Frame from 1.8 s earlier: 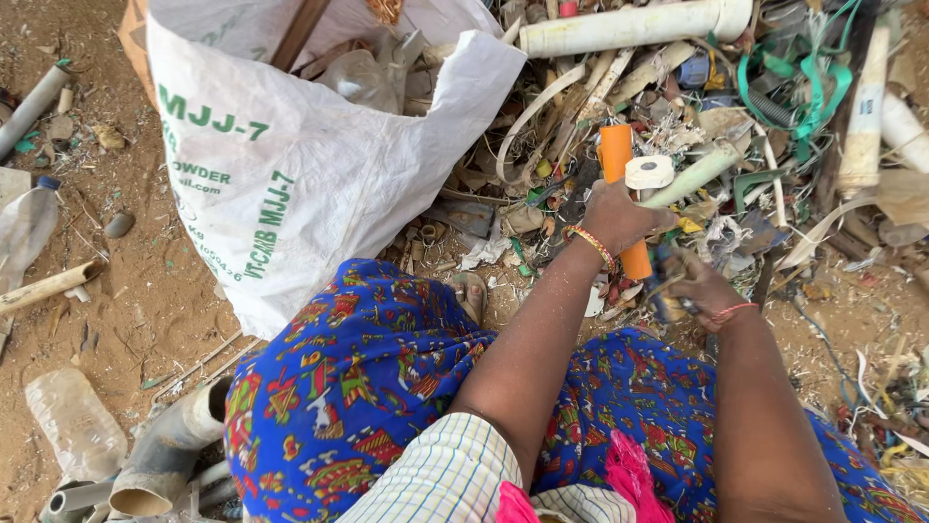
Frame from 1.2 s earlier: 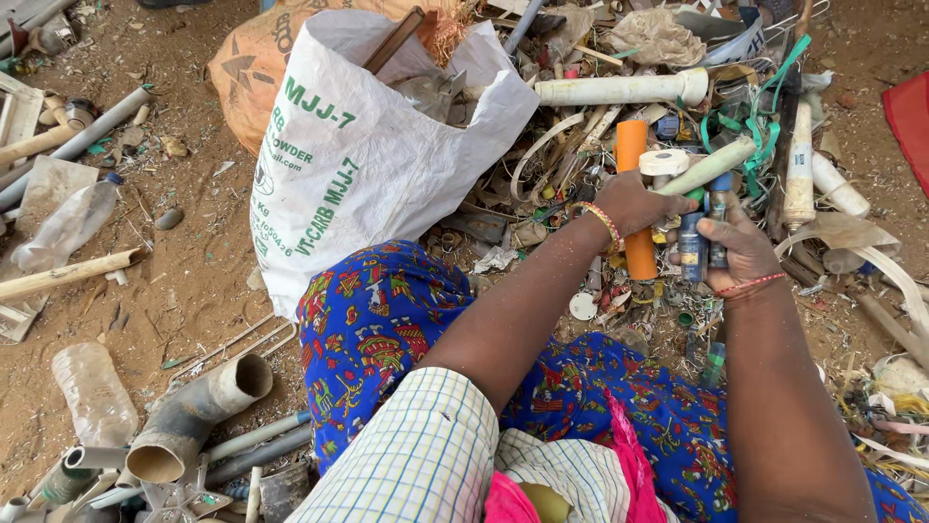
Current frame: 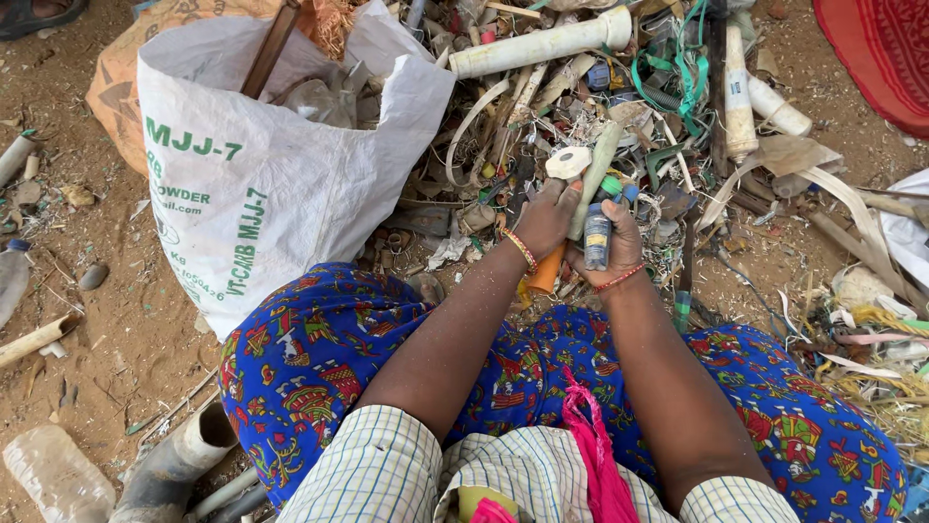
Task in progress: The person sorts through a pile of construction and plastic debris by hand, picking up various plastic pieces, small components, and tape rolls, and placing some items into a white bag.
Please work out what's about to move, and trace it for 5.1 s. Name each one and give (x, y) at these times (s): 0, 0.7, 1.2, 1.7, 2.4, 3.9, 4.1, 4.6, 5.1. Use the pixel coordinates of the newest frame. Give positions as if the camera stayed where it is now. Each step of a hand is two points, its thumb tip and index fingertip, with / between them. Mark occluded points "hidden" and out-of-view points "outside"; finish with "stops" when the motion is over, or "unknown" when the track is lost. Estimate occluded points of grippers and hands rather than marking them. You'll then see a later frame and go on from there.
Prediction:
white woven sack with green print: (279, 160) (279, 160) (279, 160) (316, 140) (154, 32) (293, 149) (306, 155) stops
bunch of orange pipe, pale green pipe and white knob: (566, 211) outside (341, 46) (312, 137) stops
bunch of small blue bottles: (601, 230) (509, 29) hidden hidden hidden hidden hidden hidden hidden
left hand: (573, 193)/(567, 194) outside (290, 39)/(288, 41) (272, 38)/(271, 46) outside outside/(125, 11) (168, 5)/(165, 18) outside (550, 231)/(542, 230)
right hand: (606, 209)/(584, 186) outside (338, 123)/(339, 76) (476, 116)/(515, 97) outside (450, 96)/(448, 92) (467, 115)/(466, 112) (544, 222)/(546, 209) (612, 279)/(611, 280)

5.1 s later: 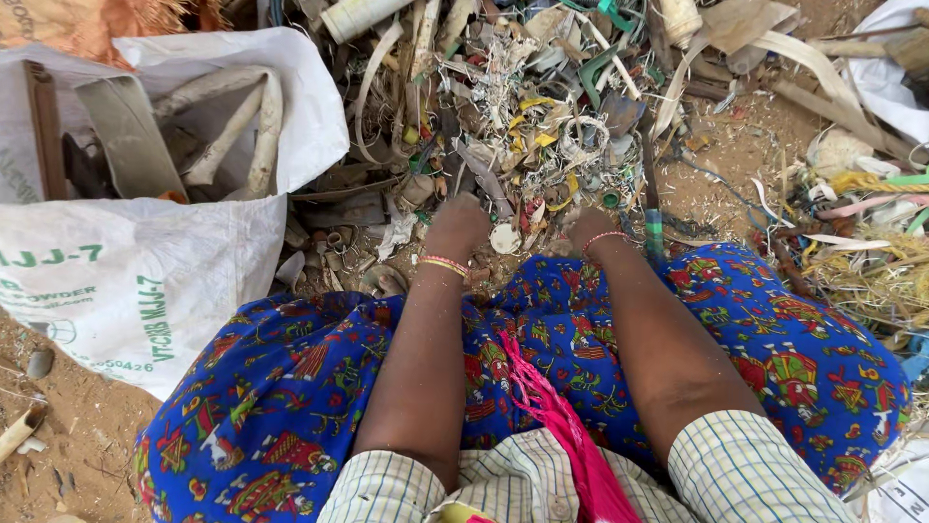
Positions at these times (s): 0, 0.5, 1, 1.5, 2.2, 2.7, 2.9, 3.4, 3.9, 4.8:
bunch of beige and white plastic strips: hidden hidden (477, 160) (490, 133) (459, 138) (467, 143) (473, 143) (473, 174) (454, 174) (456, 188)
grey and white plastic fittings: hidden hidden hidden hidden (559, 89) (601, 92) (620, 67) (504, 162) (447, 135) (461, 141)
round white plastic cap: (505, 238) (505, 238) (505, 238) (505, 238) (505, 238) (505, 238) (505, 238) (505, 238) (505, 238) (554, 177)
left hand: (478, 212)/(471, 211) (480, 176)/(472, 173) (490, 171)/(487, 170) (509, 137)/(510, 146) (472, 146)/(458, 139) (474, 144)/(471, 133) (476, 147)/(471, 128) (510, 152)/(502, 138) (438, 125)/(431, 118) (446, 130)/(441, 117)
right hand: (565, 231)/(565, 232) (544, 198)/(569, 187) (561, 158)/(557, 144) (544, 154)/(536, 145) (561, 117)/(554, 115) (628, 85)/(625, 74) (656, 56)/(647, 51) (542, 141)/(569, 137) (576, 185)/(571, 178) (506, 256)/(487, 247)

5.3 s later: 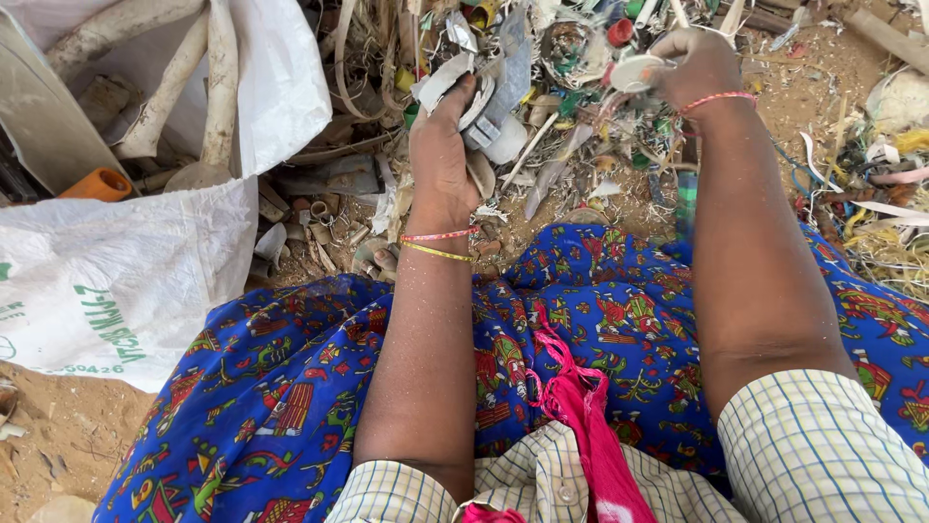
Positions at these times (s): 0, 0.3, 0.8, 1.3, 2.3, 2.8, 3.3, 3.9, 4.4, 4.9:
bunch of beige and white plastic strips: (478, 167) (501, 188) (491, 176) (495, 182) (489, 166) (490, 164) (496, 165) (493, 167) (498, 165) (511, 179)
grey and white plastic fittings: (486, 99) (539, 128) (510, 104) (514, 111) (491, 94) (493, 95) (497, 92) (496, 92) (476, 113) hidden
round white plastic cap: (634, 73) (537, 79) (489, 67) (509, 51) (471, 54) (476, 51) (476, 53) (468, 65) hidden hidden
dusty blue plastic shard: (671, 61) (671, 61) (671, 61) (671, 61) (671, 61) (658, 64) (645, 35) (632, 38) (516, 67) (535, 94)
left hand: (465, 81)/(469, 66) (526, 108)/(540, 94) (485, 91)/(487, 71) (496, 97)/(512, 64) (465, 90)/(463, 68) (471, 89)/(469, 66) (474, 87)/(472, 64) (474, 91)/(473, 73) (479, 110)/(480, 91) (469, 100)/(501, 82)
right hand: (644, 76)/(648, 58) (578, 84)/(565, 58) (549, 173)/(549, 167) (595, 86)/(584, 68) (592, 116)/(605, 128) (627, 114)/(657, 79) (639, 82)/(628, 49) (639, 21)/(601, 27) (533, 76)/(529, 44) (547, 107)/(529, 64)

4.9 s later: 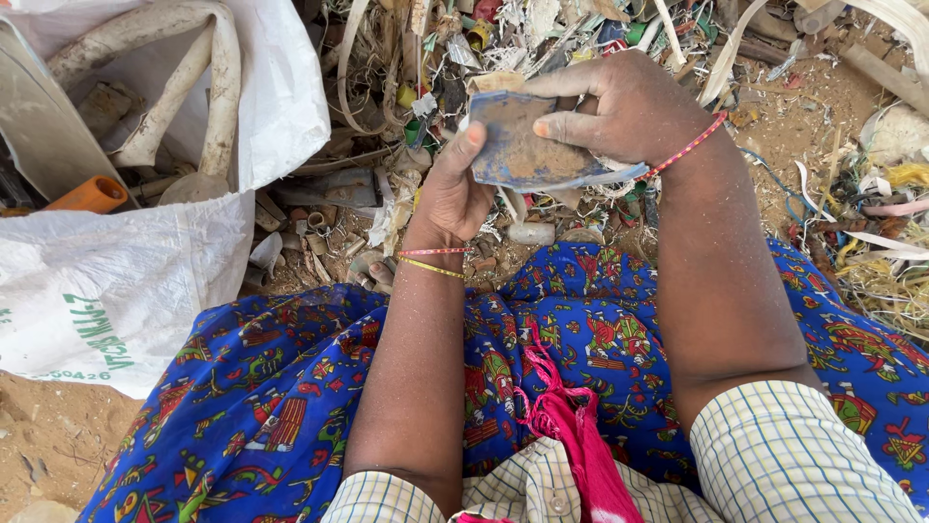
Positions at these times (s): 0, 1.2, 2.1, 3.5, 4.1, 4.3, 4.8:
bunch of beige and white plastic strips: (508, 199) (471, 175) (484, 167) (482, 172) (489, 171) (497, 148) hidden
grey and white plastic fittings: hidden (475, 122) (494, 128) (492, 124) (495, 122) (508, 106) hidden
dusty blue plastic shard: (534, 141) (430, 101) (449, 87) (445, 89) (457, 90) (483, 40) hidden
handful of small green and grey plastic bits: hidden hidden (650, 154) (677, 127) (682, 135) (677, 80) (29, 48)
left hand: (469, 122)/(500, 104) (392, 117)/(418, 85) (408, 113)/(434, 80) (414, 111)/(438, 76) (425, 106)/(448, 78) (431, 71)/(445, 50) outside
right hand: (545, 132)/(528, 90) (549, 141)/(552, 125) (629, 178)/(628, 151) (658, 127)/(670, 110) (652, 135)/(674, 121) (657, 99)/(690, 78) (39, 121)/(29, 20)

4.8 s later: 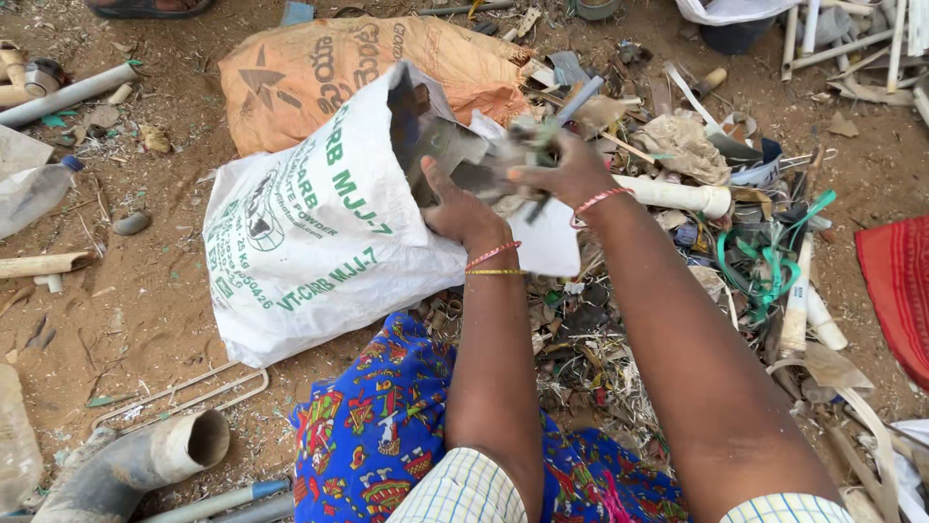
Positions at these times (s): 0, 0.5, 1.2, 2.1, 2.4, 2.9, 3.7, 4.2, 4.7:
yellow-brown strap tangled with white shreds: hidden hidden (650, 350) (727, 344) (764, 362) (733, 365) (855, 396) hidden hidden
dark grey rag strip: hidden hidden (594, 303) (621, 311) (651, 298) (686, 293) (863, 419) hidden hidden
left hand: (424, 162)/(410, 170) (644, 211)/(632, 194) (591, 335)/(569, 300) (617, 330)/(596, 310) (645, 308)/(630, 291) (682, 307)/(676, 283) (698, 317)/(692, 289) (696, 327)/(691, 311) (634, 281)/(632, 273)
right hand: (512, 174)/(529, 137) (637, 284)/(639, 276) (677, 376)/(674, 365) (752, 350)/(756, 333) (799, 375)/(804, 358) (762, 373)/(749, 362) (915, 415)/(925, 411) outside outside

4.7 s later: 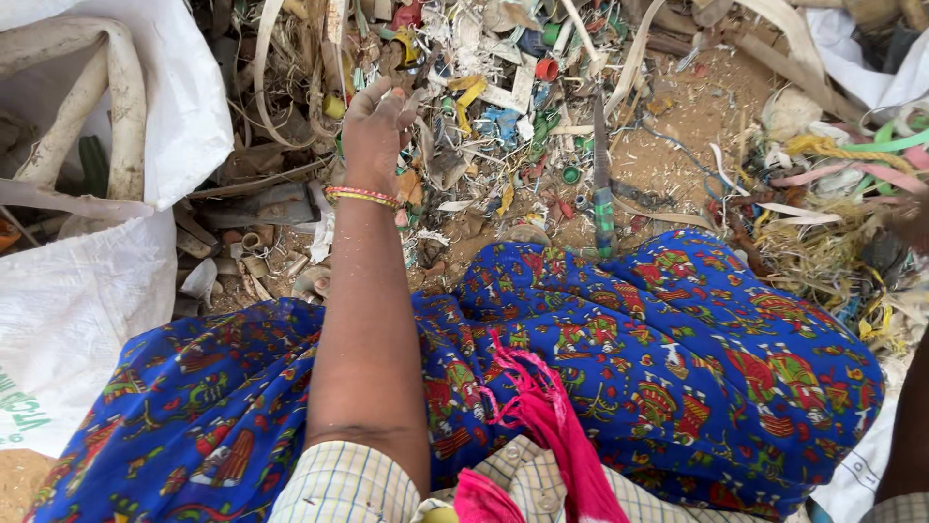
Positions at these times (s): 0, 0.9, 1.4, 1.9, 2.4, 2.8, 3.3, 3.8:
tangle of yellow, green and white shreds: hidden hidden (484, 152) (558, 166) (505, 182) (514, 162) (511, 179) hidden
white rectangular plastic frame: hidden (425, 95) (425, 95) (425, 95) (425, 95) (461, 83) (482, 93) (482, 93)
left hand: (394, 99)/(391, 86) (461, 219)/(453, 188) (420, 200)/(418, 200) (450, 201)/(428, 203) (465, 227)/(429, 177) (487, 167)/(483, 147) (463, 182)/(445, 165) (465, 196)/(460, 164)
right hand: (870, 205)/(895, 197) (534, 127)/(561, 121) (499, 168)/(459, 138) (585, 168)/(569, 147) (488, 198)/(494, 158) (524, 155)/(520, 121) (526, 168)/(528, 134) (490, 163)/(495, 150)

